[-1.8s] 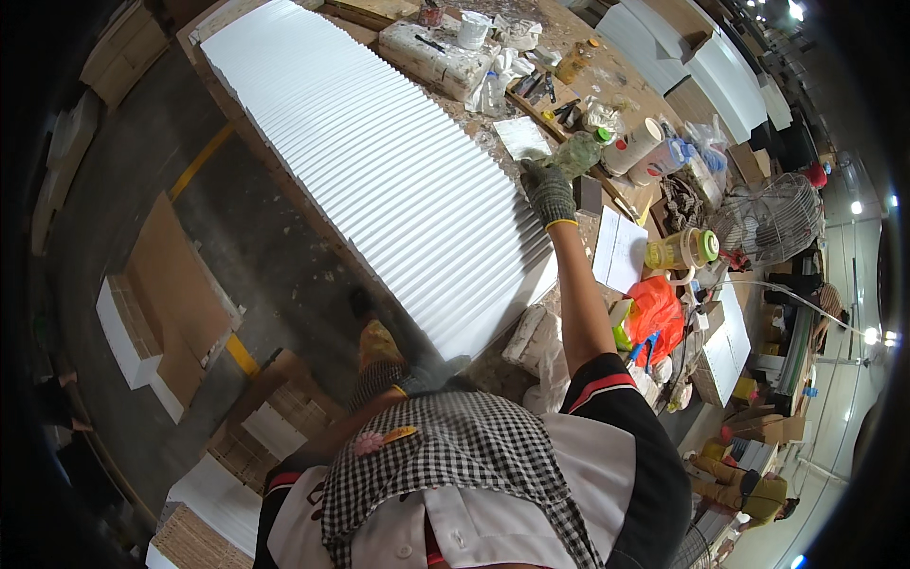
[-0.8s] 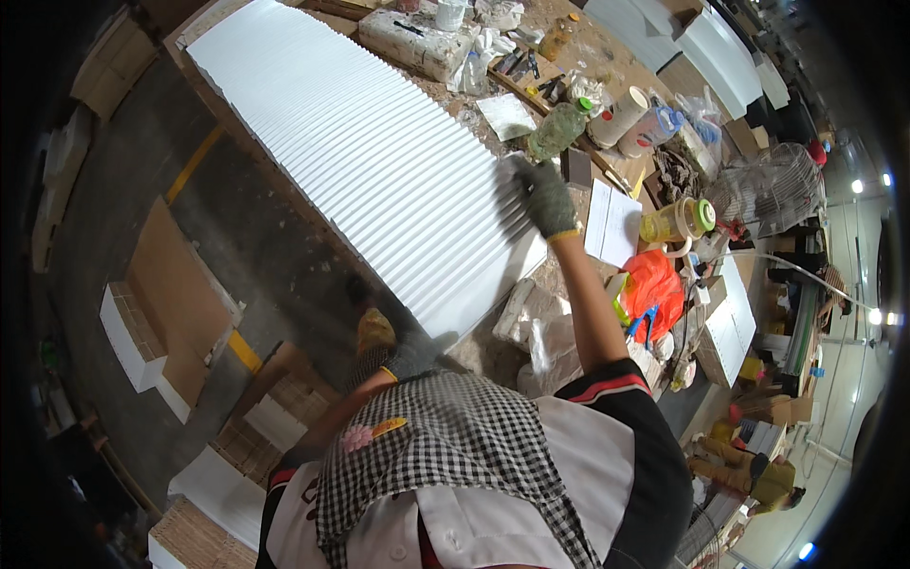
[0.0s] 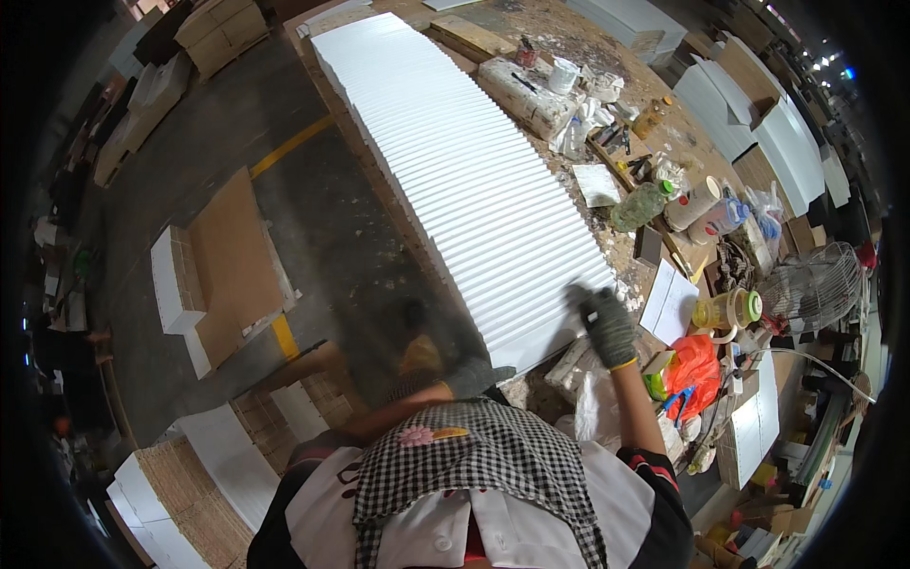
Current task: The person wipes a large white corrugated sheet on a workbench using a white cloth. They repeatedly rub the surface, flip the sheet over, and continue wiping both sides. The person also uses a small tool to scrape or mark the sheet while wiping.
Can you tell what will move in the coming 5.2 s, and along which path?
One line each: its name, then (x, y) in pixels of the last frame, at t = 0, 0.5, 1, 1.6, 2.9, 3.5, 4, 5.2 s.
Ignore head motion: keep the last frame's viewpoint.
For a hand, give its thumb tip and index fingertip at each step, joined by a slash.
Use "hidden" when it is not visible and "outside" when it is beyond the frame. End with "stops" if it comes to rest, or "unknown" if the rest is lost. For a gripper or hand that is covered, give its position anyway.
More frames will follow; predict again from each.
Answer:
white cloth: (594, 410) (594, 410) (594, 410) (594, 410) (436, 354) (458, 335) (444, 355) (458, 187)
left hand: (514, 368)/(490, 370) (524, 369)/(508, 356) (503, 374)/(485, 374) (496, 384)/(500, 376) (506, 362)/(487, 339) (508, 371)/(490, 336) (502, 364)/(486, 331) (489, 316)/(452, 287)
right hand: (585, 305)/(579, 292) (496, 348)/(497, 317) (524, 267)/(527, 245) (600, 199)/(604, 194) (452, 338)/(455, 314) (479, 320)/(481, 285) (448, 347)/(441, 310) (475, 181)/(476, 169)

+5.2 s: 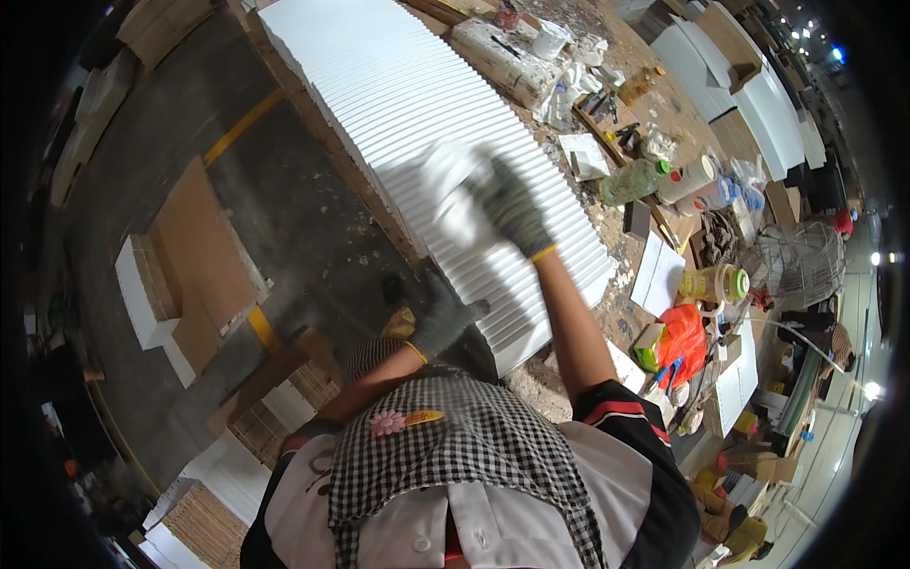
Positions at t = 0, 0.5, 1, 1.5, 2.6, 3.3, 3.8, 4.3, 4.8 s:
white cloth: (458, 192) (362, 208) (325, 214) (366, 180) (321, 153) (376, 64) (314, 92) (360, 77) (336, 91)
left hand: (484, 308)/(439, 275) (463, 289)/(426, 258) (425, 219)/(412, 197) (439, 229)/(400, 190) (430, 247)/(430, 226) (339, 141)/(320, 117) (371, 122)/(360, 105) (365, 125)/(328, 112) (370, 148)/(352, 138)
right hand: (468, 173)/(465, 156) (366, 220)/(357, 185) (313, 209)/(318, 182) (349, 191)/(355, 155) (305, 138)/(309, 125) (349, 38)/(357, 33) (310, 60)/(319, 59) (332, 74)/(338, 63) (295, 90)/(299, 76)

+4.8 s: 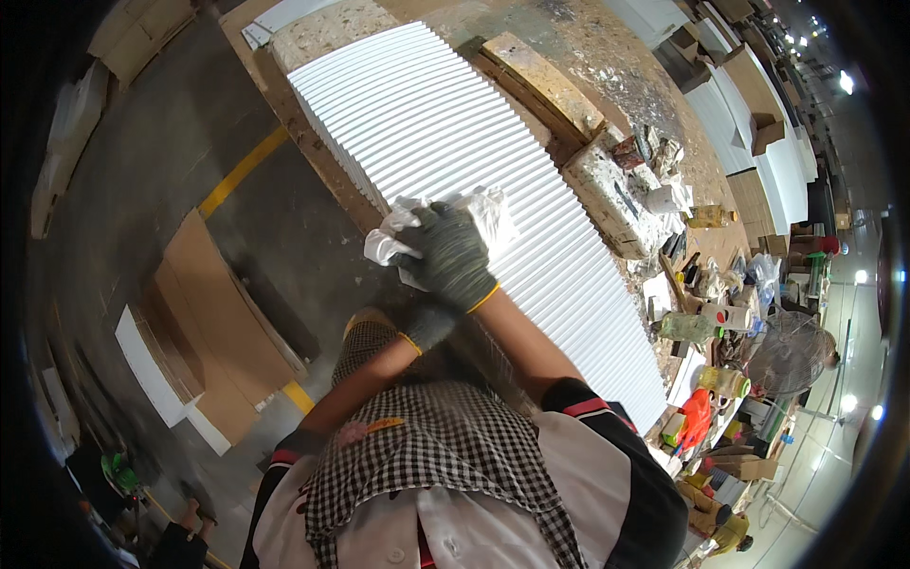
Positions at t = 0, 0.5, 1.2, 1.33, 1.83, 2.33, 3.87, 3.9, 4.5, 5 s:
white cloth: (434, 235) (527, 160) (510, 172) (483, 175) (483, 162) (544, 139) (432, 104) (414, 119) (395, 87) (474, 52)
left hand: (477, 307)/(440, 273) (435, 286)/(406, 256) (456, 261)/(395, 224) (459, 257)/(400, 224) (449, 253)/(403, 228) (450, 256)/(398, 226) (399, 186)/(353, 166) (399, 179)/(354, 159) (418, 207)/(376, 187) (417, 228)/(414, 222)
right hand: (400, 261)/(397, 232) (512, 147)/(524, 150) (490, 178)/(491, 160) (463, 195)/(458, 172) (489, 155)/(461, 156) (529, 152)/(526, 131) (384, 103)/(395, 92) (372, 116)/(383, 104) (342, 97)/(343, 85) (452, 34)/(452, 34)

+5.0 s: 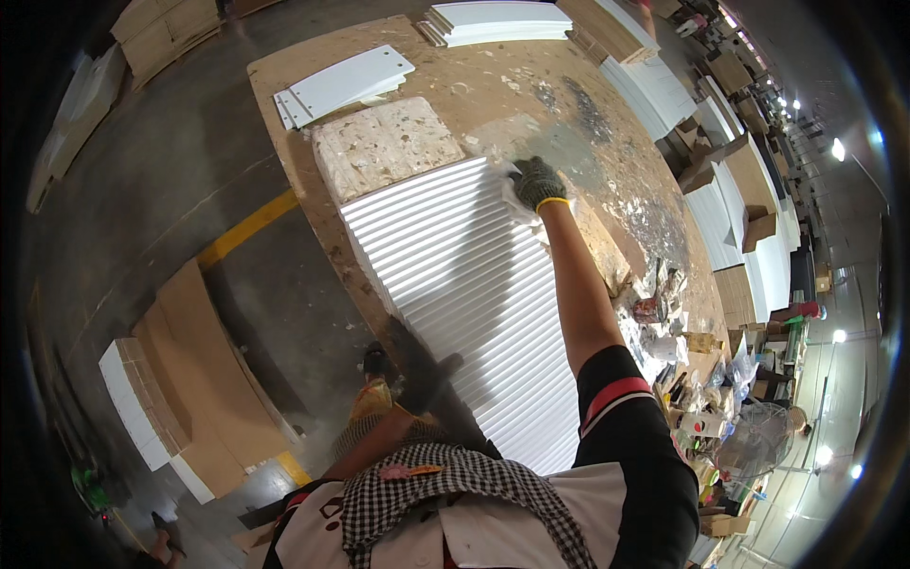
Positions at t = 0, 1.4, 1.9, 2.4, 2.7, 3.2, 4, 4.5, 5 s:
white cloth: (529, 196) (420, 268) (536, 245) (538, 266) (463, 305) (491, 292) (352, 356) (433, 290) (505, 310)
left hand: (447, 362)/(441, 352) (428, 358)/(410, 338) (435, 353)/(425, 350) (452, 346)/(400, 317) (456, 341)/(395, 314) (464, 341)/(404, 310) (463, 352)/(411, 319) (457, 343)/(420, 317) (428, 361)/(393, 322)
right hand: (511, 173)/(508, 167) (366, 257)/(374, 239) (523, 235)/(519, 229) (522, 255)/(527, 238) (437, 283)/(448, 272) (443, 267)/(464, 259) (330, 333)/(327, 315) (400, 279)/(408, 253) (488, 300)/(495, 280)

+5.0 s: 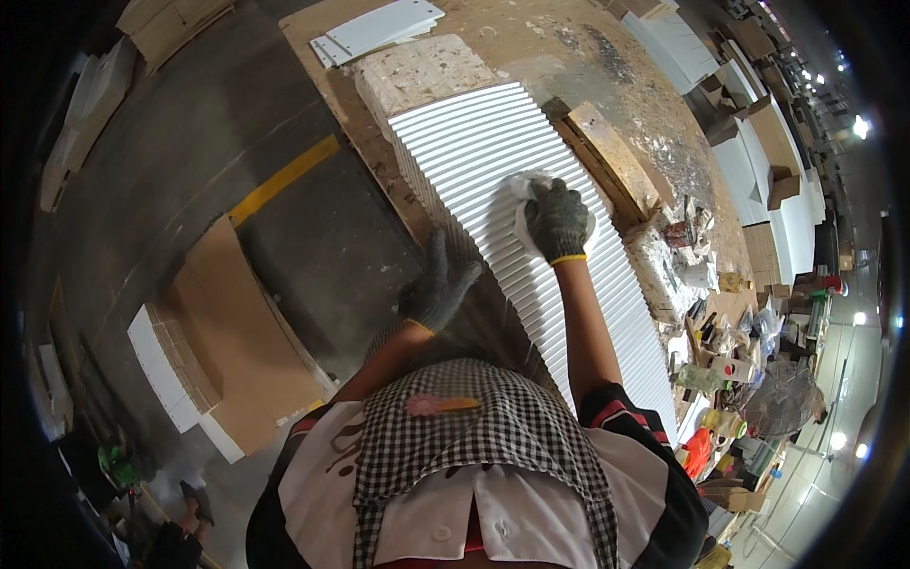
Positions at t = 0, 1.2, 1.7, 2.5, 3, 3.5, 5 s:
white cloth: (545, 213) (460, 287) (522, 247) (613, 218) (603, 424) (588, 435) (593, 488)
ribbed stack of white boards: (543, 249) (543, 249) (543, 249) (543, 249) (569, 297) (571, 313) (576, 357)
left hand: (471, 268)/(436, 232) (392, 258)/(387, 231) (344, 282)/(340, 263) (369, 220)/(366, 197) (444, 107)/(419, 88) (452, 91)/(418, 93) (457, 127)/(446, 112)
right hand: (529, 203)/(535, 186) (473, 292)/(421, 285) (494, 253)/(504, 220) (599, 195)/(603, 200) (627, 412)/(628, 417) (607, 419)/(614, 428) (607, 484)/(606, 487)

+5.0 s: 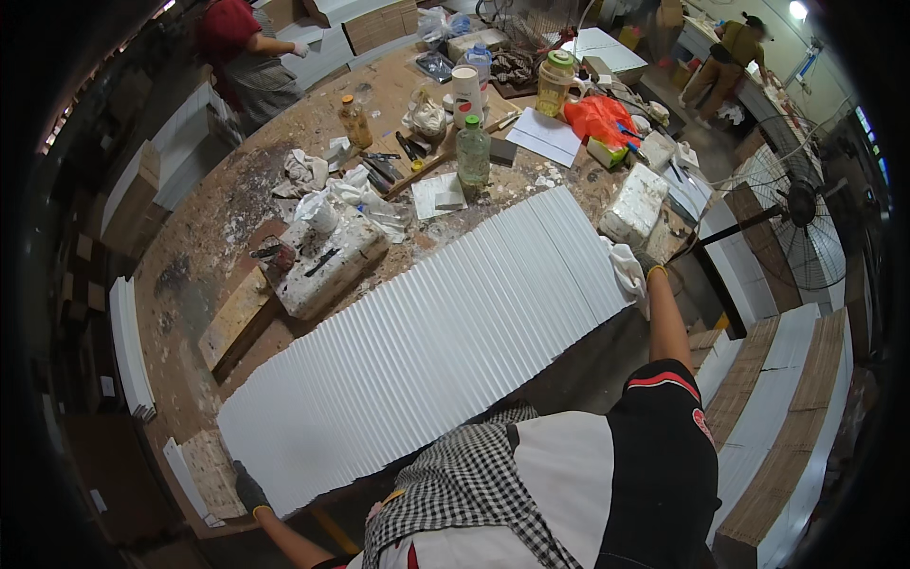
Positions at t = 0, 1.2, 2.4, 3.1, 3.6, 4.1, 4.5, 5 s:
white cloth: (627, 275) (361, 427) (250, 450) (288, 483) (249, 423) (228, 389) (286, 477) (254, 359)
ribbed stack of white boards: (434, 349) (375, 357) (388, 359) stops
speckled beige block: (212, 472) (212, 472) (238, 460) (236, 483) stops
left hand: (242, 461)/(236, 459) (238, 453)/(244, 455) (216, 455)/(215, 465) (285, 521)/(277, 518) (285, 494)/(277, 507) (348, 491)/(330, 494) (336, 511)/(324, 492) (329, 508)/(326, 500)
right hand: (618, 268)/(625, 261) (298, 412)/(278, 379) (240, 470)/(237, 462) (277, 484)/(258, 471) (248, 434)/(239, 422) (223, 390)/(224, 379) (306, 509)/(279, 505) (252, 365)/(250, 347)

